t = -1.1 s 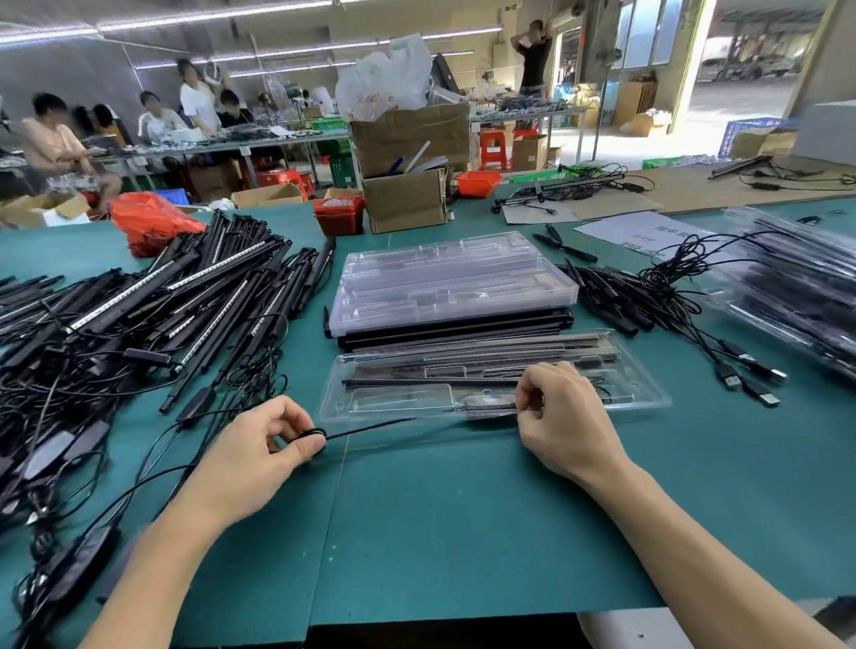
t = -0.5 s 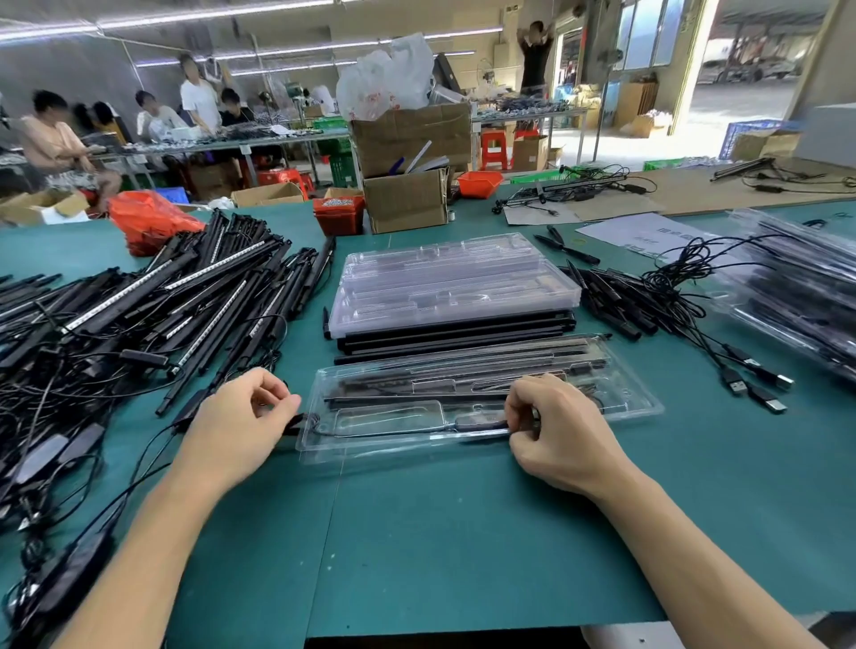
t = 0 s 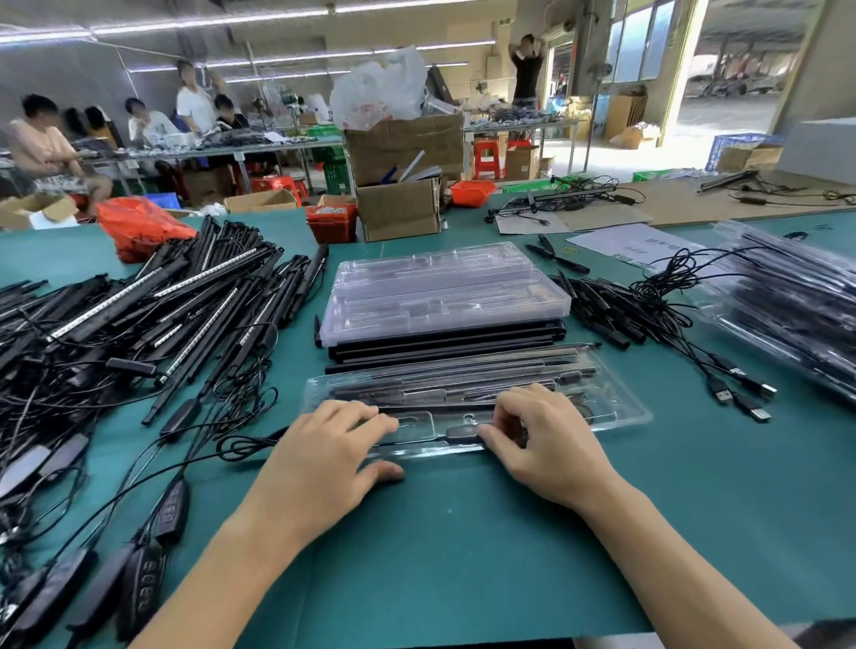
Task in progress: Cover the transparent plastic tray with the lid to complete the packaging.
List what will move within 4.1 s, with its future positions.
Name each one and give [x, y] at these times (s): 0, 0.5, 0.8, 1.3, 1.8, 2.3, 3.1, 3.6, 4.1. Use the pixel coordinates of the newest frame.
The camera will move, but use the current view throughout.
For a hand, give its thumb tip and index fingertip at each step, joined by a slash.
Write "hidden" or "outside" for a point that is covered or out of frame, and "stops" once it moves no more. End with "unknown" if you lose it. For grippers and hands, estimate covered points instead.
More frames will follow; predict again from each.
clear plastic tray with black lamp parts: [475, 397] [468, 386] [470, 390] [635, 227] [772, 240] [761, 243] [722, 280] stops
black coiled USB cable: [254, 446] [247, 432] [239, 438] [383, 261] [593, 250] [623, 263] [594, 283] stops
left hand: [400, 472]/[392, 433] [350, 431]/[409, 402] [350, 436]/[406, 407] [294, 403]/[297, 393] [415, 445]/[415, 441] [418, 455]/[416, 444] [422, 457]/[414, 462] [445, 443]/[411, 450] [421, 427]/[403, 439]
right hand: [477, 427]/[506, 437] [469, 391]/[462, 434] [460, 403]/[446, 415] [632, 244]/[616, 247] [778, 242]/[746, 251] [761, 282]/[697, 286] [669, 321]/[627, 320] [531, 335]/[539, 337] [620, 366]/[630, 366]

